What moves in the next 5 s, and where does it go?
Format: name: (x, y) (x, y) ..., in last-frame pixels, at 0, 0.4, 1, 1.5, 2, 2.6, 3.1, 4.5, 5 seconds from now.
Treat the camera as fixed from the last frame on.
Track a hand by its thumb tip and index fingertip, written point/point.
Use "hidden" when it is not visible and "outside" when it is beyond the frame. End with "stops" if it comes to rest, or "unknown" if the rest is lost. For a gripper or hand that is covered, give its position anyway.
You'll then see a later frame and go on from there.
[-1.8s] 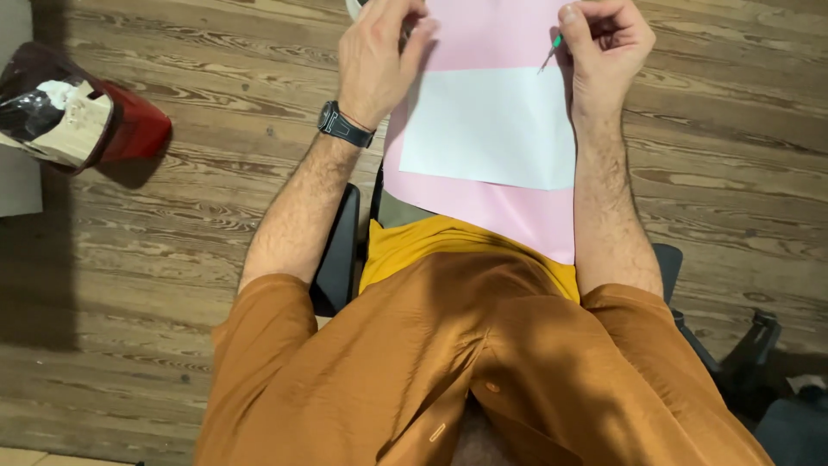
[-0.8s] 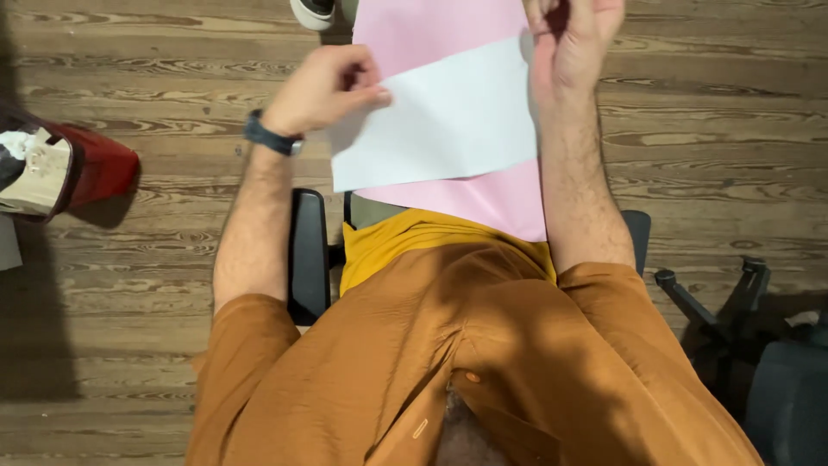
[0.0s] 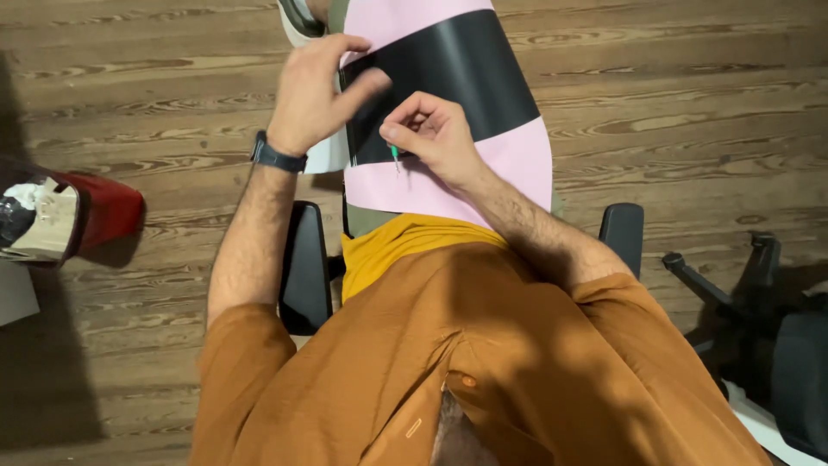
green-handled seam ripper: (395, 153) (501, 93) (436, 81) (407, 95) (407, 85) (417, 101) (394, 93) (408, 81) (416, 66)
black and white stitched fabric strip: (433, 85) (428, 103) (429, 154) (429, 157) (427, 156) (426, 152) (432, 148) (433, 145) (431, 141)
left hand: (375, 83)/(359, 50) (378, 130)/(356, 83) (414, 140)/(402, 126) (407, 141)/(399, 123) (406, 142)/(396, 126) (402, 157)/(395, 127) (405, 158)/(394, 120) (394, 156)/(396, 117) (396, 124)/(393, 102)
right hand: (393, 137)/(396, 131) (509, 68)/(517, 64) (435, 51)/(449, 42) (402, 74)/(414, 62) (405, 64)/(417, 55) (404, 77)/(420, 71) (386, 76)/(395, 68) (403, 63)/(411, 54) (414, 40)/(423, 32)

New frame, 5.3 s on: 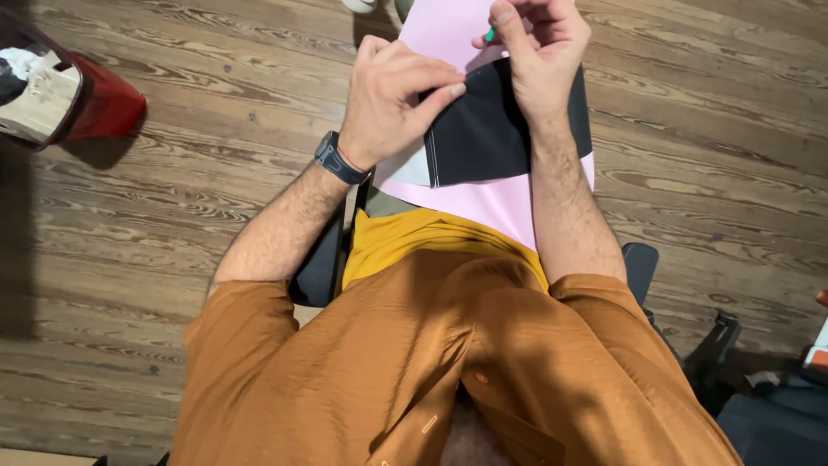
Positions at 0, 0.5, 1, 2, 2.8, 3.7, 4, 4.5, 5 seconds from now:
green-handled seam ripper: (490, 35) (494, 34) (494, 37) (491, 42) (489, 47) (487, 49) (490, 47) (486, 62) (497, 54)
left hand: (455, 84)/(456, 82) (420, 62)/(411, 36) (424, 57)/(420, 60) (463, 90)/(459, 41) (463, 92)/(456, 45) (461, 91)/(454, 50) (462, 91)/(455, 50) (463, 92)/(456, 52) (478, 85)/(482, 70)
right hand: (499, 10)/(507, 3) (501, 6)/(510, 3) (502, 8)/(510, 3) (495, 17)/(504, 10) (492, 22)/(499, 20) (492, 27)/(502, 17) (495, 23)/(503, 15) (485, 39)/(491, 30) (503, 27)/(509, 22)

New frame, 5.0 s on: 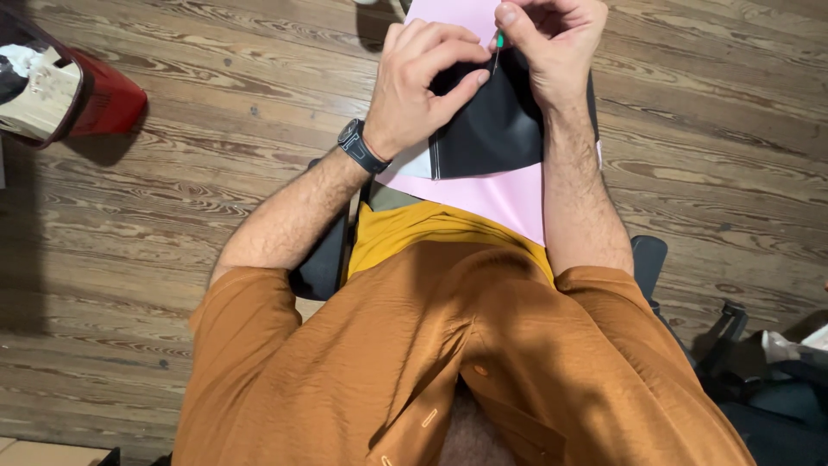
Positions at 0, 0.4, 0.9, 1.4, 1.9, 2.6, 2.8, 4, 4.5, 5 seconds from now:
green-handled seam ripper: (499, 43) (498, 31) outside (497, 139) (475, 126) (516, 23) (513, 30) (509, 66) outside hidden
black and white stitched fabric strip: (484, 122) (483, 115) (490, 106) (458, 81) (464, 94) (475, 106) (472, 109) (472, 117) (480, 114) (492, 100)
left hand: (480, 75)/(484, 59) (428, 19)/(419, 30) (452, 72)/(454, 60) (359, 40)/(364, 35) (484, 68)/(463, 33) (486, 73)/(496, 59) (487, 74)/(497, 59) (486, 82)/(496, 59) (481, 57)/(475, 55) (463, 37)/outside
right hand: (505, 14)/(511, 8) (506, 2)/outside outside (499, 122)/(500, 111) (480, 105)/(483, 93) outside (523, 5)/(530, 0) (514, 40)/(523, 28) outside outside

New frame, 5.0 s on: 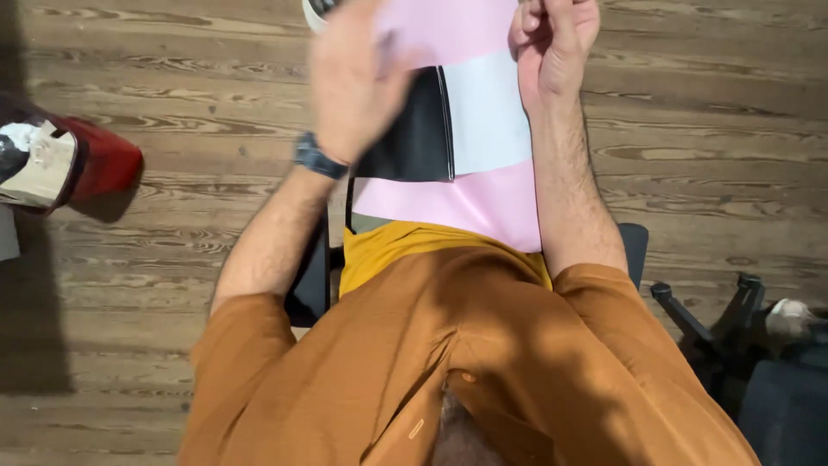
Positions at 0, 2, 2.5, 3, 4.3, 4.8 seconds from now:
green-handled seam ripper: hidden (512, 27) (489, 54) (489, 53) (508, 40) (512, 37)
black and white stitched fabric strip: (440, 122) (440, 122) (432, 93) (433, 96) (420, 101) (427, 99)
right hand: outside (512, 42)/(513, 28) (493, 66)/(494, 55) (492, 66)/(492, 54) (510, 53)/(511, 40) (516, 51)/(515, 39)

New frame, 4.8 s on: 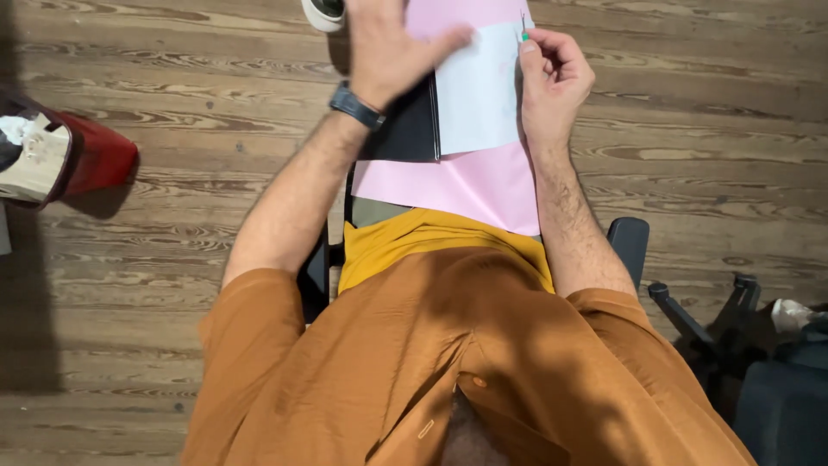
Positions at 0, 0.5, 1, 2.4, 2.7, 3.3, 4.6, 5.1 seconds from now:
green-handled seam ripper: (524, 35) (546, 25) (481, 63) (504, 51) (539, 17) (549, 27) (545, 22) (509, 53)
black and white stitched fabric strip: (437, 96) (443, 93) (451, 90) (457, 95) (455, 97) (454, 98) (464, 97) (447, 94)
right hand: (527, 49)/(527, 37) (545, 42)/(546, 29) (482, 73)/(485, 58) (509, 63)/(511, 53) (541, 31)/(544, 19) (558, 38)/(553, 25) (546, 38)/(547, 27) (508, 60)/(511, 54)

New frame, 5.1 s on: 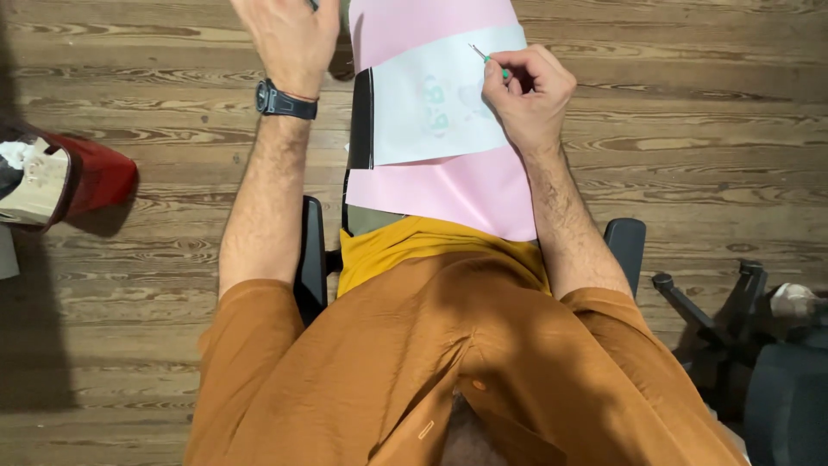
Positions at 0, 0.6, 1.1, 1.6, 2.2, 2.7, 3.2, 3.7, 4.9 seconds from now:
green-handled seam ripper: (490, 61) (490, 54) (493, 45) (489, 48) (550, 26) (509, 41) (504, 37) (524, 44) (496, 37)
right hand: (490, 67)/(493, 62) (493, 63)/(494, 60) (495, 54)/(499, 49) (492, 58)/(494, 52) (559, 37)/(554, 38) (517, 51)/(518, 42) (514, 44)/(512, 42) (540, 48)/(527, 48) (508, 47)/(505, 39)

